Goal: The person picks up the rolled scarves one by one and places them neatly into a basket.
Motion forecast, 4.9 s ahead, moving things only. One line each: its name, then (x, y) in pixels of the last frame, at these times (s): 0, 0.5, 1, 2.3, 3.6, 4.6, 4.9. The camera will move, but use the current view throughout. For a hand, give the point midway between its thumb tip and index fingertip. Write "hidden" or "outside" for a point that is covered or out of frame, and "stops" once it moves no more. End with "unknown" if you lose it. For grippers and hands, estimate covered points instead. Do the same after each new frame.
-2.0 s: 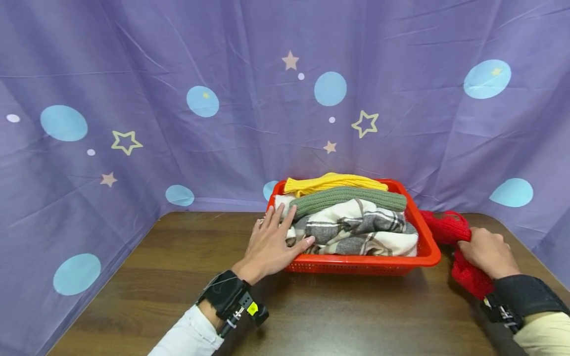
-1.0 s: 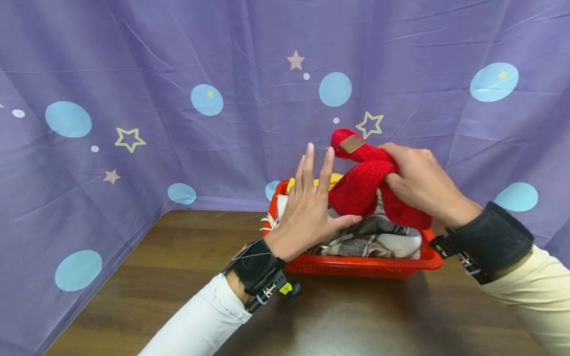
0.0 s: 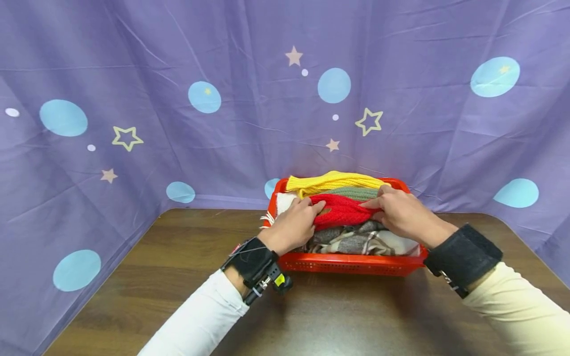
left hand: (313, 213) (312, 222) (312, 226) (296, 221) stops
right hand: (361, 212) (362, 220) (360, 223) (379, 224) (381, 223) unknown

